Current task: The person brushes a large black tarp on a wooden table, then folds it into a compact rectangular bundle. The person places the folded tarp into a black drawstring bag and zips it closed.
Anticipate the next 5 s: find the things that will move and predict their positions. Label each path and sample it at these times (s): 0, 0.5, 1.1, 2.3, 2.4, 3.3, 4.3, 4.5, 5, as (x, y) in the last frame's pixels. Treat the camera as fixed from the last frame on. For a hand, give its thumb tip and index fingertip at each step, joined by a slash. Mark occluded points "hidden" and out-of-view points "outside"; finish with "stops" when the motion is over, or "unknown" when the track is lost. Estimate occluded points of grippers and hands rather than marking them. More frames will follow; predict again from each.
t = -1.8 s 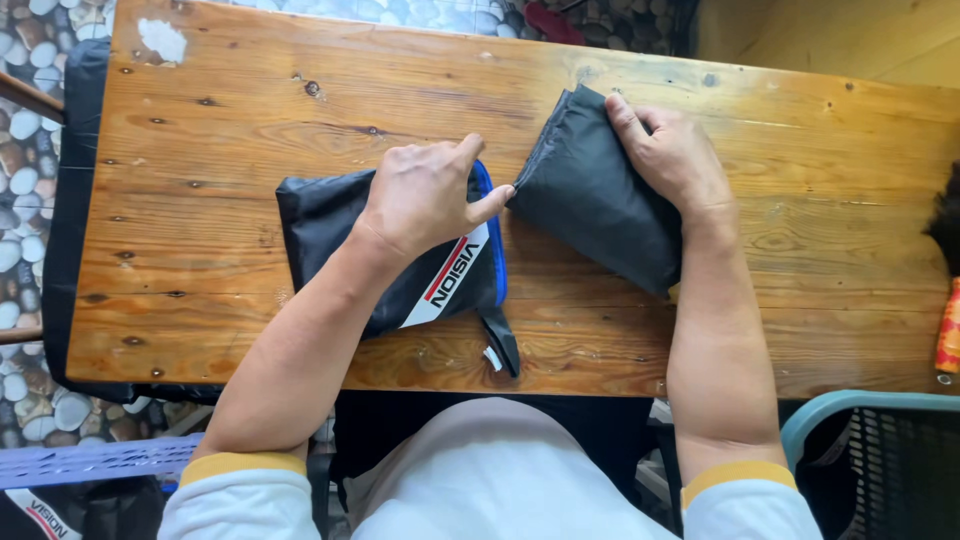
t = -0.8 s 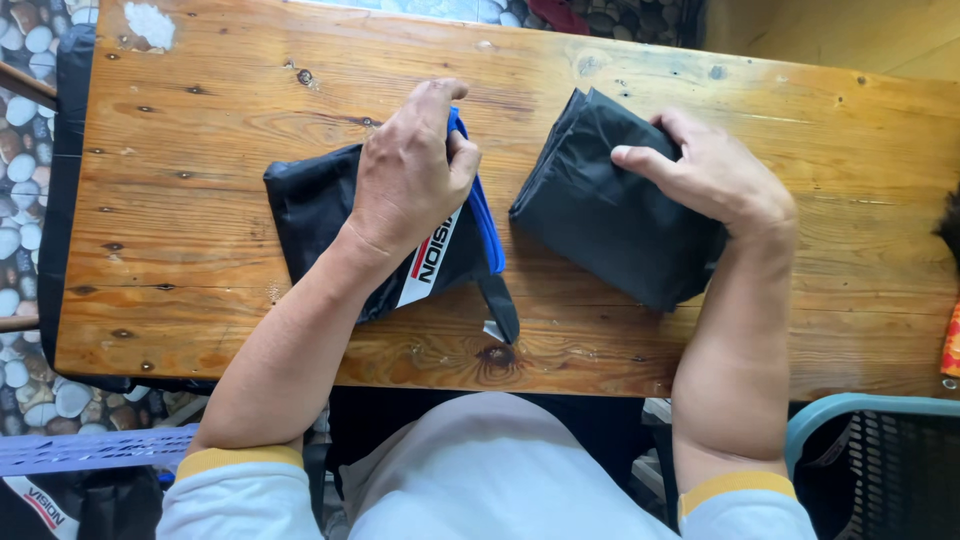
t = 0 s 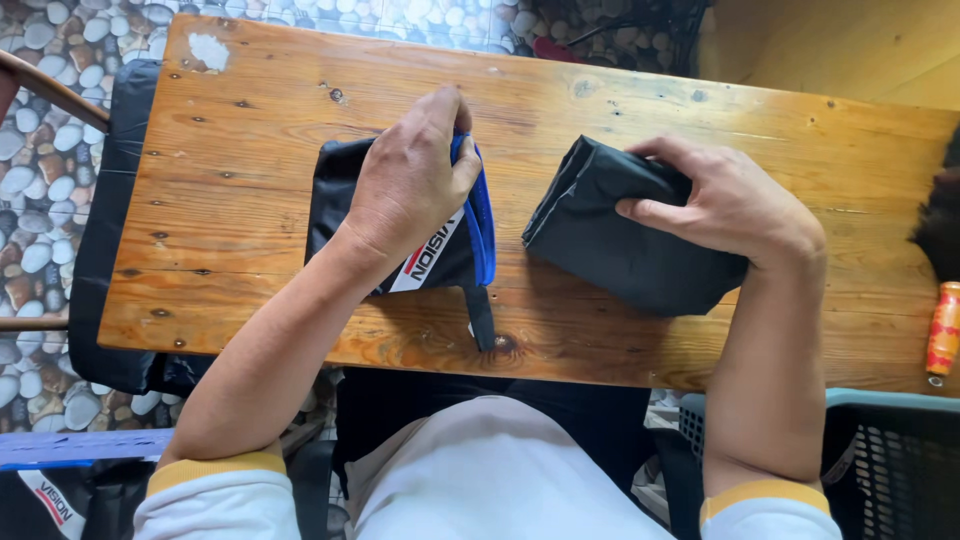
black zip bag with VISION logo: (399, 214) (406, 181) (376, 107) (409, 87) (400, 77) outside (596, 52) (581, 48) (469, 5)
folded black tarp: (630, 225) (602, 216) (557, 218) (549, 225) (546, 221) (537, 175) (544, 214) (542, 214) (535, 179)
left hand: (467, 147)/(458, 135) (489, 123)/(479, 90) (513, 115)/(509, 103) (526, 139)/(526, 125) (518, 131)/(525, 122) (519, 118)/(495, 80) (533, 197)/(515, 148) (527, 185)/(508, 144) (489, 135)/(466, 100)
right hand: (626, 207)/(623, 164) (616, 212)/(627, 149) (555, 208)/(568, 144) (533, 195)/(544, 83) (533, 188)/(537, 77) (584, 146)/(631, 99) (600, 204)/(624, 134) (590, 213)/(615, 125) (546, 184)/(574, 143)

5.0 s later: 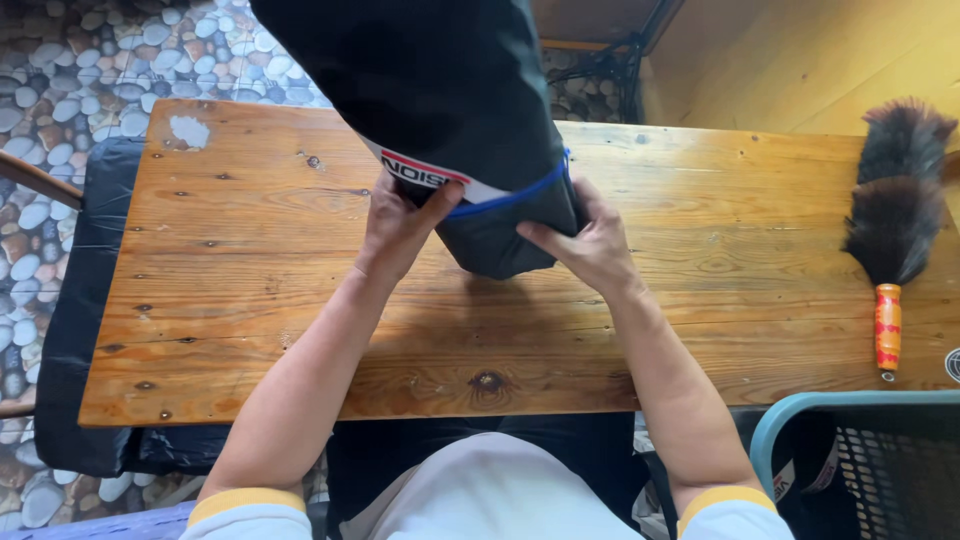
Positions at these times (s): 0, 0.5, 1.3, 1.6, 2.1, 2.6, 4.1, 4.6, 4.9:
black zip bag with VISION logo: (435, 83) (395, 89) (419, 94) (455, 105) (408, 154) (445, 139) (479, 82) (530, 109) (517, 97)
folded black tarp: (507, 225) (507, 193) (537, 198) (567, 190) (545, 218) (573, 222) (551, 209) (569, 229) (551, 221)
left hand: (461, 190)/(438, 161) (438, 161)/(416, 141) (481, 192)/(461, 166) (445, 201)/(423, 187) (486, 237)/(508, 160) (535, 221)/(564, 155) (498, 136)/(455, 106) (552, 175)/(506, 149) (502, 135)/(482, 129)
right hand: (517, 229)/(538, 192) (508, 215)/(531, 168) (528, 206)/(546, 180) (565, 203)/(589, 183) (550, 234)/(557, 190) (552, 225)/(575, 185) (551, 211)/(564, 172) (553, 202)/(578, 171) (544, 204)/(566, 174)

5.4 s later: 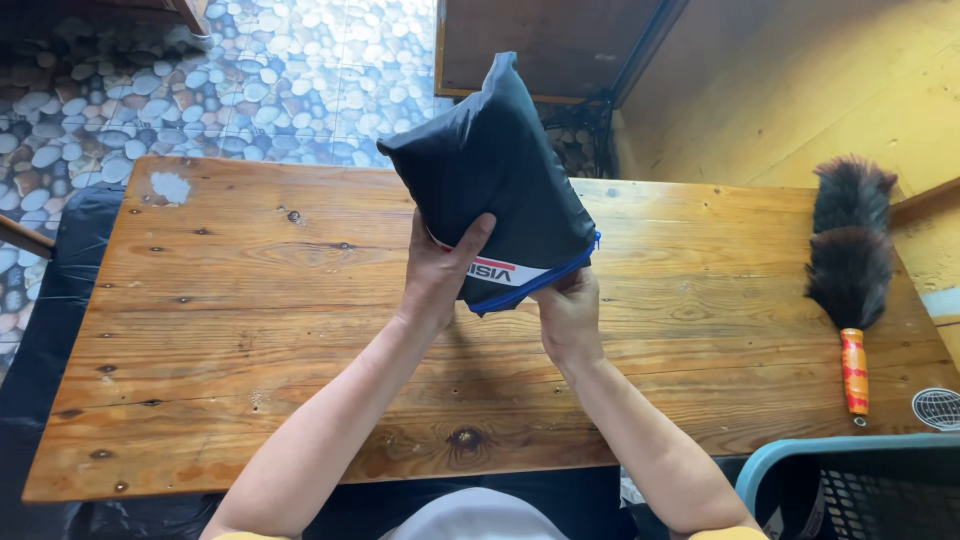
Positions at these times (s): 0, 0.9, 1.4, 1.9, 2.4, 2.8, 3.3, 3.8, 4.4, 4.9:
black zip bag with VISION logo: (492, 187) (509, 187) (524, 253) (543, 268) (571, 327) (562, 331) (558, 340) (550, 340) stops
folded black tarp: (556, 259) (621, 222) (627, 220) (654, 243) (574, 286) (565, 297) (560, 304) (549, 299) (548, 298) (535, 297)
left hand: (494, 214)/(450, 195) (488, 215)/(474, 209) (484, 221)/(464, 206) (469, 268)/(479, 221) (548, 318)/(560, 261) (541, 318)/(553, 288) (535, 322)/(546, 301) (532, 318)/(542, 289) (534, 322)/(528, 301) (536, 321)/(522, 311)
right hand: (515, 273)/(534, 240) (560, 240)/(568, 229) (576, 258)/(586, 250) (605, 270)/(605, 267) (595, 313)/(591, 258) (579, 323)/(576, 291) (578, 315)/(576, 311) (596, 315)/(563, 309) (559, 324)/(563, 317) (557, 320)/(547, 305)

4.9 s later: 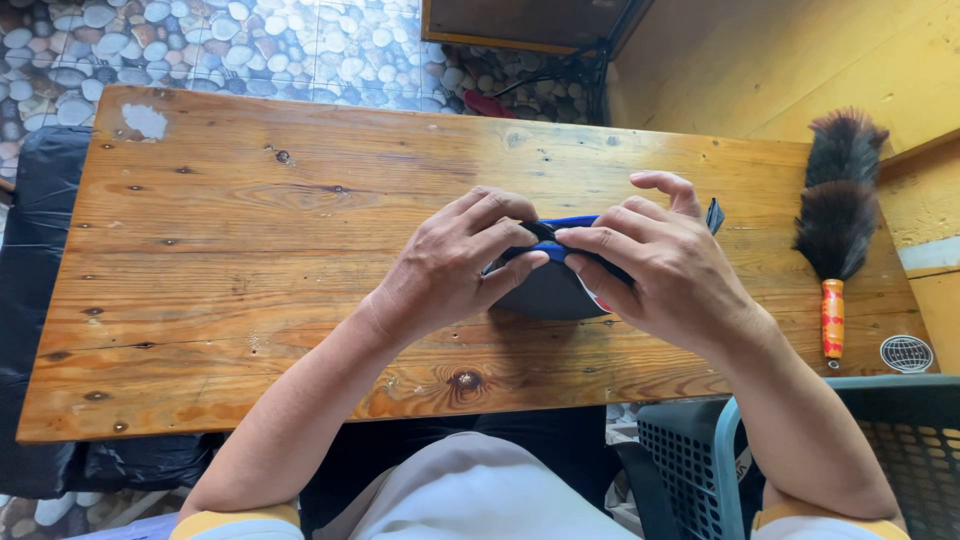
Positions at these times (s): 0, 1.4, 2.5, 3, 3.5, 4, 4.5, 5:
black zip bag with VISION logo: (558, 278) (551, 280) (537, 272) (534, 277) stops
left hand: (546, 256)/(531, 247) (541, 264)/(532, 249) (533, 247)/(523, 235) (526, 257)/(522, 239) (522, 254)/(517, 241) (522, 256)/(517, 244) (521, 259)/(511, 243) (522, 259)/(508, 252)
right hand: (566, 257)/(556, 242) (560, 261)/(558, 257) (542, 251)/(558, 250) (535, 258)/(557, 257) (536, 256)/(551, 255) (533, 252)/(536, 245) (532, 252)/(538, 243) (531, 258)/(528, 241)

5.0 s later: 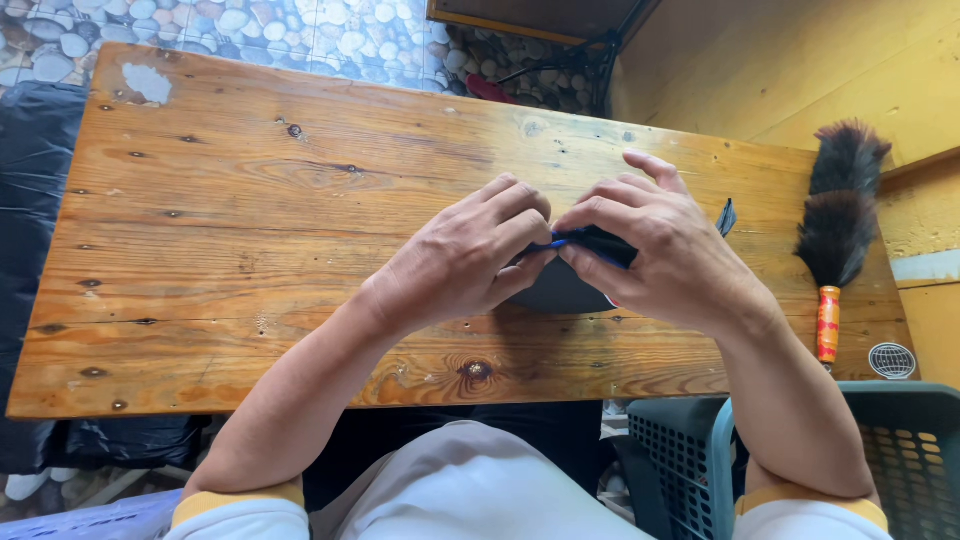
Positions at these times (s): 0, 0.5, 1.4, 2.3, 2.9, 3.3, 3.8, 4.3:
black zip bag with VISION logo: (562, 276) (571, 268) (561, 267) (560, 263) (555, 260) (556, 256) (567, 241) (590, 250)
folded black tarp: hidden hidden hidden (685, 256) (653, 237) (632, 224) (608, 209) (623, 220)
left hand: (555, 253)/(541, 244) (555, 246)/(558, 219) (527, 248)/(522, 245) (539, 234)/(538, 229) (545, 232)/(545, 212) (533, 218)/(535, 198) (533, 217)/(542, 175) (598, 244)/(603, 206)
right hand: (562, 252)/(558, 234) (568, 238)/(571, 230) (514, 252)/(514, 242) (525, 227)/(514, 210) (553, 208)/(539, 193) (585, 193)/(574, 182) (629, 249)/(647, 217) (629, 263)/(638, 229)

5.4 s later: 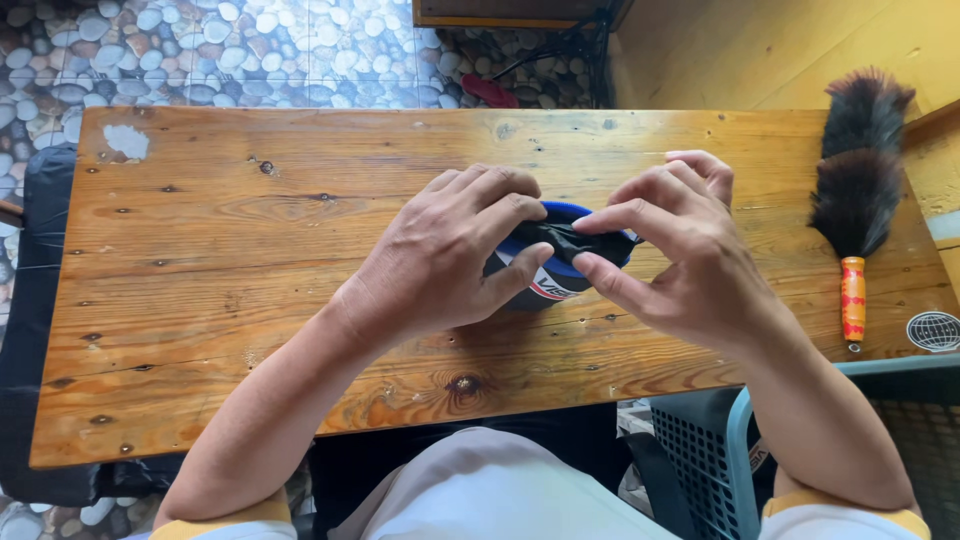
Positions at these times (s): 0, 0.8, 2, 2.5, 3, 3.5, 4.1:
folded black tarp: (567, 239) (563, 244) (569, 240) (567, 236) (578, 238) (581, 240) (596, 249)
left hand: (551, 252)/(541, 209) (546, 231)/(516, 239) (549, 229)/(524, 239) (551, 258)/(526, 244) (552, 257)/(526, 244) (551, 261)/(526, 247) (549, 262)/(521, 252)
right hand: (576, 265)/(578, 228) (577, 249)/(593, 246) (576, 234)/(583, 226) (581, 223)/(582, 218) (591, 272)/(607, 236) (593, 267)/(610, 260) (566, 264)/(569, 212)

